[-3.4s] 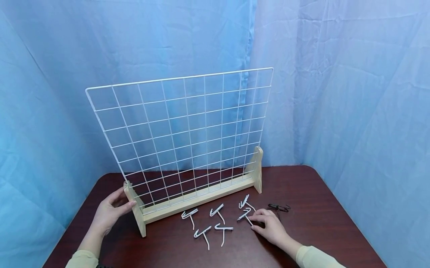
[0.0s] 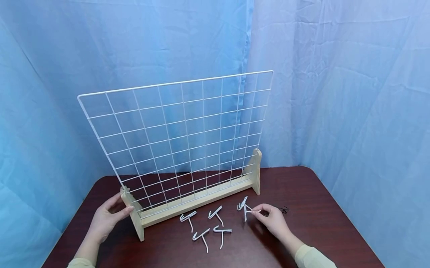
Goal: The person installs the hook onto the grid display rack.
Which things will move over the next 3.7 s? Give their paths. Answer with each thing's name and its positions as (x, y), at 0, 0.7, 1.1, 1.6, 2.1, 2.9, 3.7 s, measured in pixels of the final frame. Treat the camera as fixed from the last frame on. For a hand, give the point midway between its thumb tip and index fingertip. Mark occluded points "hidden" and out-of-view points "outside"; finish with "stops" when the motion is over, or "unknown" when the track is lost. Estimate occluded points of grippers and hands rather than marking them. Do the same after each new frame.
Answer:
white metal hook: (247, 212) (251, 187) (253, 175) (252, 166) (252, 160) (248, 146) (244, 142)
right hand: (255, 211) (261, 188) (262, 177) (262, 167) (262, 160) (257, 147) (251, 142)

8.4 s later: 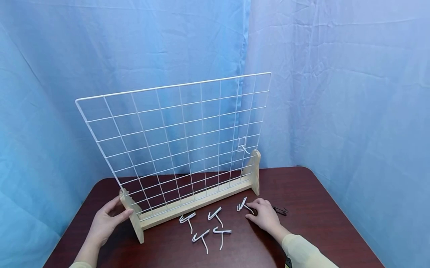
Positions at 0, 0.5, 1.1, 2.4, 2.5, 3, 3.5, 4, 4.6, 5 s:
white metal hook: (243, 205) (243, 205) (243, 205) (241, 209) stops

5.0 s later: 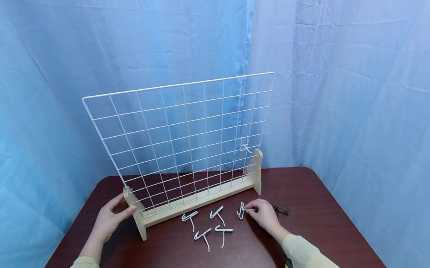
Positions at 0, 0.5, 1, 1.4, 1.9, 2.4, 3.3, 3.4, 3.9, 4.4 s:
white metal hook: (241, 211) (243, 212) (242, 216) (239, 213) (241, 203) (240, 191) (233, 171) (233, 169) (233, 158) (233, 149)
right hand: (249, 208) (249, 207) (246, 211) (244, 208) (246, 199) (246, 187) (240, 168) (240, 166) (240, 155) (240, 146)

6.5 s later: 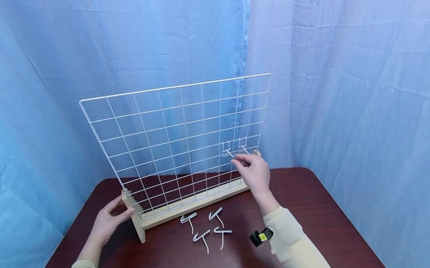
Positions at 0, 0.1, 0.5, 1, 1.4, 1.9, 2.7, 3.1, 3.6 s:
right hand: (237, 157) (236, 159) (235, 172) (235, 187) (235, 196) (232, 207) (227, 225) (226, 232) (227, 233)

